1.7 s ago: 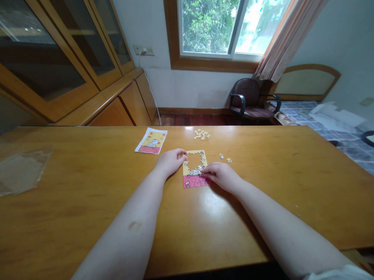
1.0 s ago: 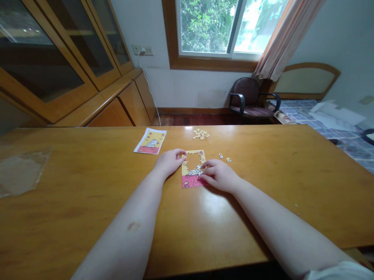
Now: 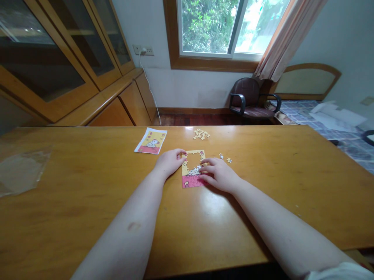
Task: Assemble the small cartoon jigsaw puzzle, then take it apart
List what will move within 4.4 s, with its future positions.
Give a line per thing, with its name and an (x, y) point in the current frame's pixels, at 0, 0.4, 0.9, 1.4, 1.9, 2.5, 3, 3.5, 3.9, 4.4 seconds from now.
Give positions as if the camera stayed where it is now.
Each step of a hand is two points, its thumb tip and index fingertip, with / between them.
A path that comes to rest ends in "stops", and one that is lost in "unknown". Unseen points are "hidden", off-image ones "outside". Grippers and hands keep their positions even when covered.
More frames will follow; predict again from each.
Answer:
white and yellow jigsaw piece: (229, 160) (229, 160) (229, 160) (229, 160) (229, 160) (229, 160) (228, 161) (227, 161) (221, 165) (207, 165)
right hand: (200, 178)/(199, 173) (199, 179)/(197, 172) (199, 180)/(198, 170) (199, 182)/(196, 170) (199, 183)/(198, 175) (200, 188)/(199, 162) (229, 157)/(227, 157) (228, 161)/(231, 163) (222, 168)/(224, 171) (211, 167)/(207, 163)

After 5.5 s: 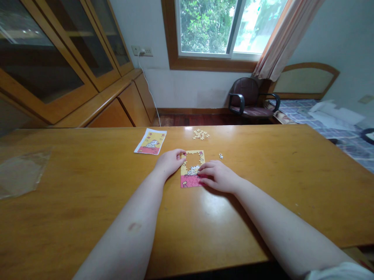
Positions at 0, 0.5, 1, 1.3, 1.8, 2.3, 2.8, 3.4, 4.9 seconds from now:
left hand: (185, 159)/(185, 154) (186, 159)/(187, 155) (189, 169)/(190, 162) (189, 171)/(189, 162) (189, 171)/(190, 164) (189, 171)/(190, 164) (190, 171)/(189, 165) (189, 170)/(188, 167) (189, 165)/(188, 163)
right hand: (200, 181)/(197, 178) (203, 181)/(200, 171) (201, 181)/(199, 175) (201, 179)/(200, 171) (198, 184)/(195, 169) (197, 184)/(194, 169) (196, 186)/(192, 169) (195, 185)/(192, 169) (218, 169)/(222, 170)

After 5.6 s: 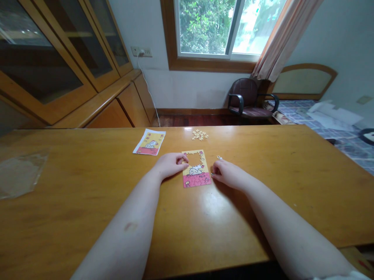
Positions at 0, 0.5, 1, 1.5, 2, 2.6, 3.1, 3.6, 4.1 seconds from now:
white patterned jigsaw piece: (212, 173) (206, 172) (201, 169) (197, 167) (195, 166) stops
right hand: (214, 176)/(215, 175) (211, 172)/(209, 171) (205, 172)/(203, 173) (200, 179)/(197, 172) (198, 181)/(195, 171) (198, 180)/(195, 167) (197, 179)/(195, 165) (198, 178)/(195, 165) (213, 159)/(213, 156)

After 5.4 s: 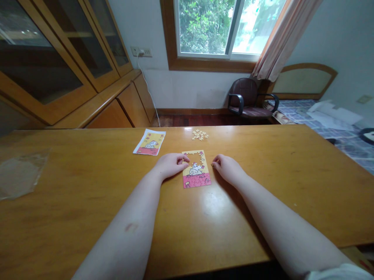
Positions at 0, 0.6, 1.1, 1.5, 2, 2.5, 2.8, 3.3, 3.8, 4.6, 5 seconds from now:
white patterned jigsaw piece: (213, 163) (212, 166) (214, 167) (208, 165) (202, 168) (199, 167) (199, 165) stops
right hand: (215, 163)/(214, 163) (216, 166)/(212, 164) (217, 168)/(216, 167) (212, 165)/(211, 165) (204, 168)/(202, 169) (202, 172)/(200, 172) (202, 172)/(200, 168) (201, 172)/(200, 166) (202, 171)/(201, 163) (200, 176)/(198, 164) (200, 176)/(197, 163)

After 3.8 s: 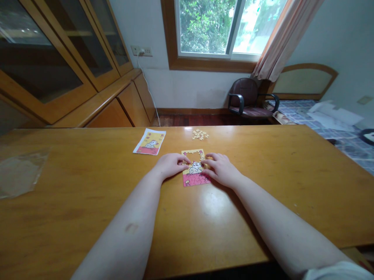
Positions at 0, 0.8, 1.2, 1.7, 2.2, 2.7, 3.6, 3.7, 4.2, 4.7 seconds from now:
left hand: (189, 167)/(189, 164) (189, 167)/(189, 164) (189, 167)/(189, 164) (188, 162)/(188, 161) (187, 159)/(186, 160) stops
right hand: (202, 171)/(201, 163) (200, 176)/(198, 163) (200, 176)/(198, 163) (202, 169)/(205, 152) (204, 153)/(212, 141) (201, 146)/(201, 140) (198, 145)/(197, 135) (199, 145)/(199, 136) (208, 152)/(209, 141) (204, 141)/(203, 136)

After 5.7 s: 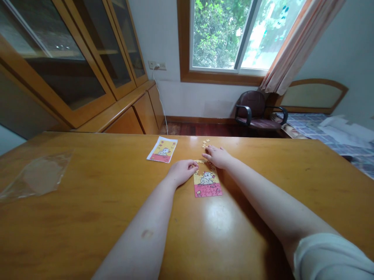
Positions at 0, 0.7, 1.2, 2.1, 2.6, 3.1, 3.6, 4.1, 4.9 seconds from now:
bunch of yellow jigsaw pieces: (207, 146) (209, 150) (206, 150) (219, 160) (224, 170) stops
yellow jigsaw piece: hidden hidden hidden hidden hidden hidden (236, 174) (235, 175) (234, 186)
left hand: (198, 168)/(198, 168) (198, 168)/(197, 168) (198, 168)/(197, 168) (198, 167)/(197, 168) (198, 168)/(197, 168) (199, 168)/(197, 168) (199, 172)/(198, 170) (200, 181)/(202, 176) (200, 171)/(198, 170)
right hand: (202, 154)/(204, 148) (219, 157)/(217, 150) (205, 156)/(203, 146) (221, 168)/(222, 154) (227, 178)/(229, 163) (225, 162)/(223, 155) (239, 176)/(235, 174) (239, 176)/(235, 177) (237, 188)/(238, 187)

